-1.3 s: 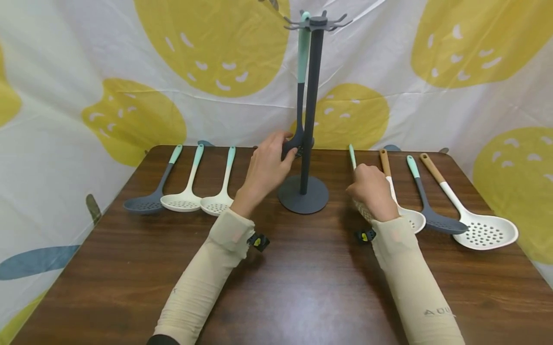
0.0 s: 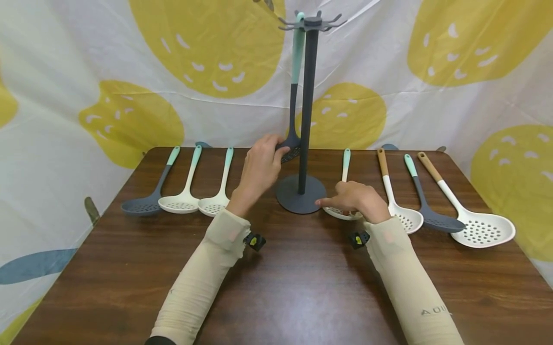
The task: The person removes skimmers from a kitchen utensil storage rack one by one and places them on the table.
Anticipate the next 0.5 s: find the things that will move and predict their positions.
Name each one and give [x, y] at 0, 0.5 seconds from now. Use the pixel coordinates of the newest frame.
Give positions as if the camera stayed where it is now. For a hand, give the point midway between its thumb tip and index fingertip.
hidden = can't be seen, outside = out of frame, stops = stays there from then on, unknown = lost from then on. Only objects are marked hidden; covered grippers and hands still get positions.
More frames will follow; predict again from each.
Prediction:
right hand: [322, 205] [322, 193]

